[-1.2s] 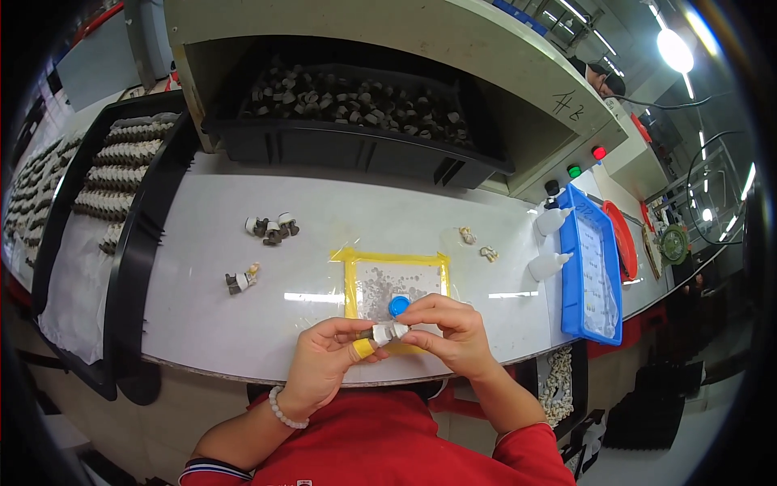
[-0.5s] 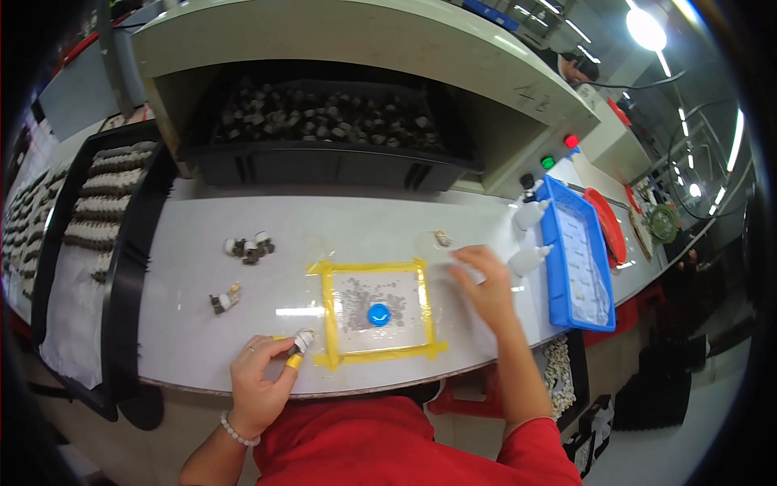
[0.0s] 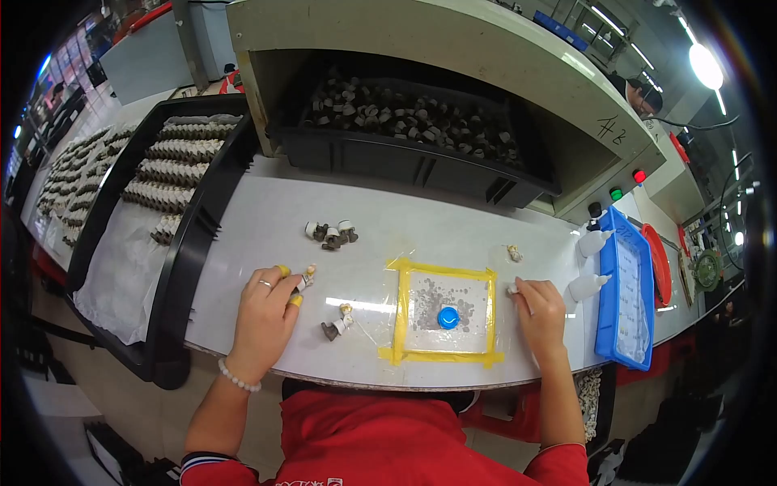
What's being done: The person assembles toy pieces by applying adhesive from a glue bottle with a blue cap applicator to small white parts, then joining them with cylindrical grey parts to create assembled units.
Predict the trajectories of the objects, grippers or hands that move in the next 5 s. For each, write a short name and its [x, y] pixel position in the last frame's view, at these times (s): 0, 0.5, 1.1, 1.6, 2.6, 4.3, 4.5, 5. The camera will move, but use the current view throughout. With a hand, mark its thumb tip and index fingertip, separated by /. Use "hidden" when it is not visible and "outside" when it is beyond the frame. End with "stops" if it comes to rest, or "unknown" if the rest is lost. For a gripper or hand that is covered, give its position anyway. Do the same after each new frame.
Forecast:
white and grey toy figure: [303, 281] [324, 313] [337, 319] stops
grey toy legs with white waist: [331, 238] [331, 238] [331, 238] [326, 244] [424, 340] [320, 318] stops
grey toy legs with white waist: [347, 231] [347, 231] [347, 231] [347, 231] [347, 231] [347, 231] [347, 231] [360, 265]
white toy torso with head: [512, 289] [501, 301] [502, 305] [459, 315] [458, 325] [329, 306] stops
white toy torso with head: [514, 253] [514, 253] [514, 253] [514, 253] [514, 253] [486, 315] [487, 315] [467, 315]
left hand: [294, 302]/[293, 277] [320, 332]/[316, 311] [333, 303]/[316, 272] [327, 258]/[329, 236] [415, 350]/[419, 330] [318, 293]/[316, 263] [347, 251]/[344, 223] [353, 275]/[367, 253]
right hand: [519, 295]/[520, 281] [505, 313]/[508, 297] [503, 315]/[506, 298] [458, 325]/[454, 310] [459, 336]/[454, 315] [484, 326]/[488, 310] [488, 325]/[490, 307] [469, 323]/[468, 308]

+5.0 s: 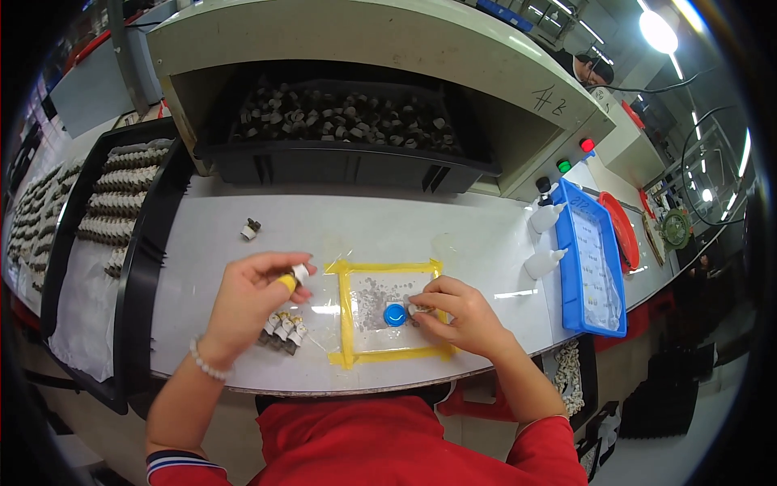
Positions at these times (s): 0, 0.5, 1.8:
grey toy legs with white waist: [295, 275] [362, 358] [293, 333]
white toy torso with head: [415, 310] [402, 312] [313, 329]
left hand: [291, 285]/[303, 262] [359, 369]/[366, 340] [285, 346]/[279, 325]
right hand: [419, 317]/[417, 303] [407, 320]/[403, 307] [457, 342]/[452, 333]

